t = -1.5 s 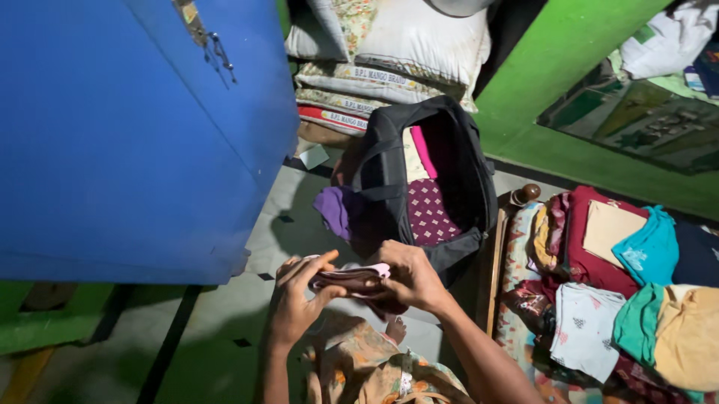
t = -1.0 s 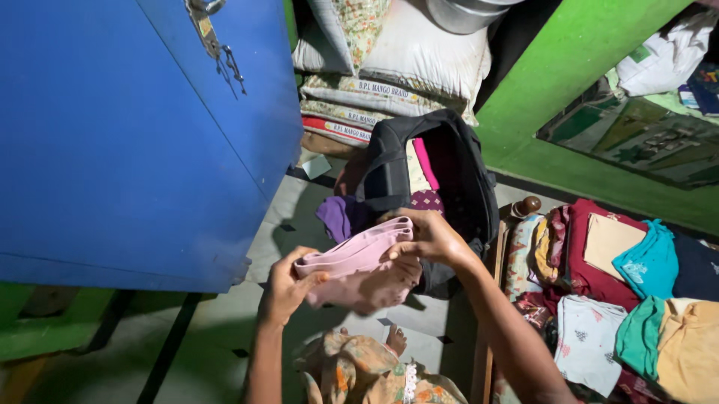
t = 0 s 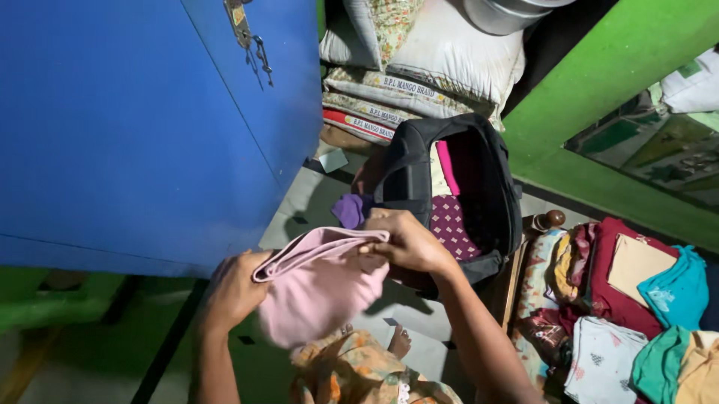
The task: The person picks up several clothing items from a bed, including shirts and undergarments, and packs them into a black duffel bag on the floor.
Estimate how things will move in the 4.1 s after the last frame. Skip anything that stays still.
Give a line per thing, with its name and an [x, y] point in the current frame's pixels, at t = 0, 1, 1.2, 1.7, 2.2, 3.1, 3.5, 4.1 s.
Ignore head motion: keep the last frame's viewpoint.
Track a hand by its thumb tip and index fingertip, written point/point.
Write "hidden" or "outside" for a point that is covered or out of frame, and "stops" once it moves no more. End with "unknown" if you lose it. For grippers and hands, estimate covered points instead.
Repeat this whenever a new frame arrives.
light pink leggings: [321, 281] [364, 264] [364, 260] [372, 271] [367, 248] [364, 290] [371, 290] [379, 269]
left hand: [268, 274]/[280, 261] [388, 297]/[353, 261] [377, 303]/[358, 272] [345, 285]/[345, 298] [373, 300]/[372, 276] [330, 310]/[311, 263] [351, 315]/[350, 278] [332, 288]/[326, 282]
right hand: [374, 252]/[368, 242] [363, 293]/[362, 246] [372, 304]/[366, 248] [392, 280]/[390, 257] [388, 308]/[376, 267] [403, 292]/[406, 280] [406, 284]/[404, 271] [430, 270]/[429, 247]

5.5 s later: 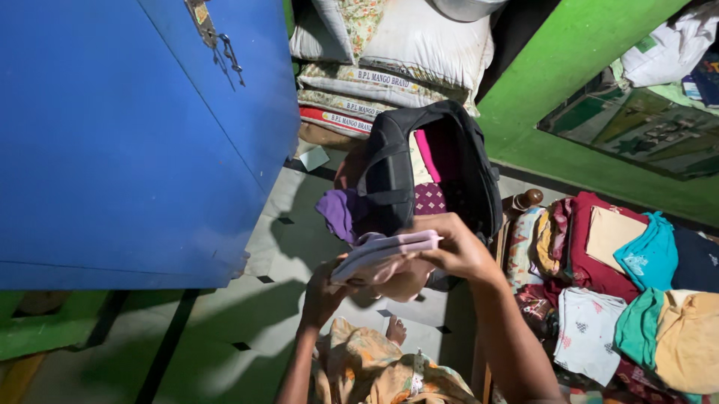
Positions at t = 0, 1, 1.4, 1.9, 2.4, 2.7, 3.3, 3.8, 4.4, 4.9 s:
light pink leggings: [385, 260] [347, 269] [334, 287] [327, 273] [323, 279] [321, 269] [329, 231] [337, 270] [328, 206] [339, 322]
left hand: [356, 288]/[344, 259] [297, 258]/[304, 254] [287, 281]/[290, 277] [298, 272]/[307, 260] [255, 286]/[256, 269] [252, 282]/[253, 272] [297, 276]/[297, 276] [294, 277]/[283, 261] [272, 208]/[279, 197] [289, 302]/[302, 295]
right hand: [411, 259]/[402, 240] [385, 270]/[363, 274] [380, 262]/[378, 254] [364, 277]/[362, 282] [412, 229]/[408, 231] [410, 232]/[405, 236] [386, 255]/[392, 206] [387, 245]/[398, 200] [416, 161]/[411, 141] [363, 268]/[355, 262]

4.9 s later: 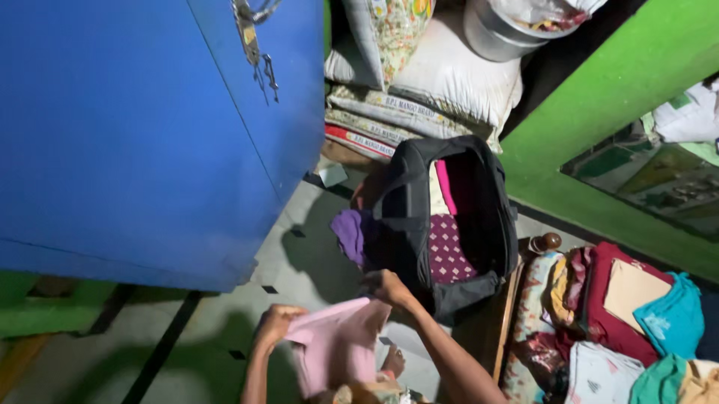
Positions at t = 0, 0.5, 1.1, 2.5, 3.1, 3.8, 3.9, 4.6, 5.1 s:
light pink leggings: [337, 339] [333, 279] [330, 303] [416, 326] [568, 367] [655, 268] [644, 267] [580, 304] [598, 311]
left hand: [289, 312]/[303, 306] [299, 319]/[297, 301] [288, 297]/[281, 268] [351, 316]/[352, 301] [498, 330]/[499, 323] outside outside [535, 349]/[520, 330] [533, 357]/[524, 352]
right hand: [368, 287]/[360, 280] [387, 284]/[380, 279] [388, 272]/[386, 248] [474, 340]/[479, 330] outside [641, 371]/[638, 363] [619, 380]/[614, 376] [587, 401]/[588, 400] outside

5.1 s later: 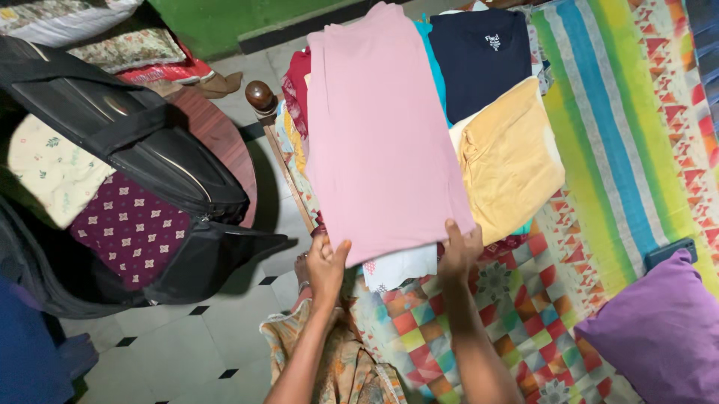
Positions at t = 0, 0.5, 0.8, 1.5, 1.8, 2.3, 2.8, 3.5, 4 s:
light pink leggings: [382, 135] [379, 161] [381, 160] [372, 128] [372, 131] [370, 127] [377, 133] [382, 196] [380, 192]
left hand: [348, 245]/[341, 245] [353, 276]/[344, 271] [338, 258]/[338, 243] [331, 229]/[310, 216] [332, 213]/[325, 209] [313, 191]/[313, 192] [348, 222]/[339, 206] [346, 264]/[337, 254] [354, 225]/[346, 206]
right hand: [450, 221]/[458, 216] [445, 254]/[449, 256] [461, 238]/[465, 223] [433, 208]/[447, 187] [421, 202]/[429, 189] [444, 180]/[461, 143] [432, 197]/[431, 179] [436, 251]/[442, 234] [418, 199]/[439, 175]

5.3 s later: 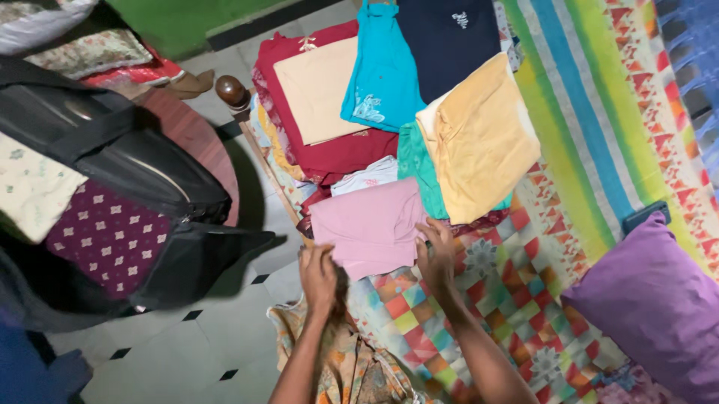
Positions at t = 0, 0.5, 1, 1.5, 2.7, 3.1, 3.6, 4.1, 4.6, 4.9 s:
light pink leggings: [368, 228] [367, 228] [367, 227] [371, 226] [161, 288] [165, 237] [179, 217] [172, 219] [177, 221] [160, 215]
left hand: [329, 258]/[330, 248] [343, 258]/[337, 247] [331, 242]/[325, 253] [334, 240]/[325, 244] [120, 309]/[103, 283] [128, 237]/[122, 209] [133, 200]/[116, 179] [181, 227]/[168, 193] [187, 228]/[174, 200] [169, 225]/[148, 192]
right hand: [419, 240]/[419, 226] [406, 230]/[420, 210] [414, 224]/[416, 222] [402, 219]/[408, 213] [205, 292]/[214, 272] [192, 261]/[200, 251] [224, 242]/[242, 232] [179, 265]/[193, 217] [176, 266]/[200, 220] [181, 260]/[193, 217]

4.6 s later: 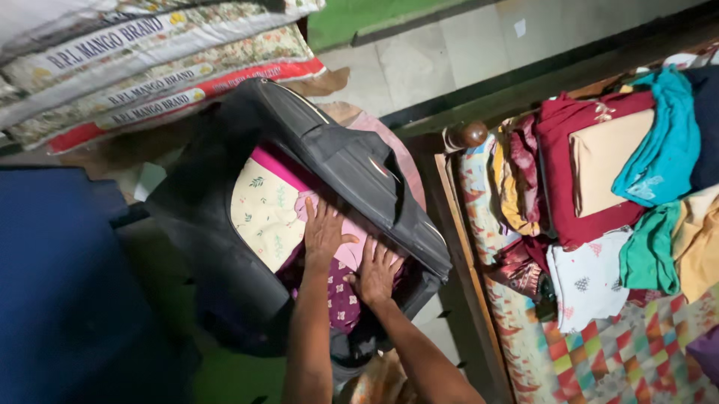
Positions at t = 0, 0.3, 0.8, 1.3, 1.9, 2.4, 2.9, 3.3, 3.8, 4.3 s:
light pink leggings: [351, 233] [347, 230] [360, 258] stops
beige folded garment: [609, 160] [609, 160] [609, 160] [609, 160] [609, 160] [609, 160] [609, 160] [585, 170] [626, 234] [640, 382]
left hand: [357, 241]/[341, 209] [352, 240]/[337, 204] [354, 303]/[343, 273] [452, 323]/[455, 297] [598, 304]/[610, 278] [563, 258]/[571, 233] [543, 217]/[559, 206] [539, 199]/[549, 189] [550, 231]/[560, 224] [569, 365]/[588, 352]
right hand: [345, 280]/[374, 237] [360, 278]/[380, 236] [380, 307]/[392, 268] [485, 338]/[484, 302] [615, 284]/[613, 260] [596, 243]/[598, 224] [564, 222]/[567, 205] [554, 225]/[555, 208] [615, 243]/[598, 222] [580, 331]/[551, 307]

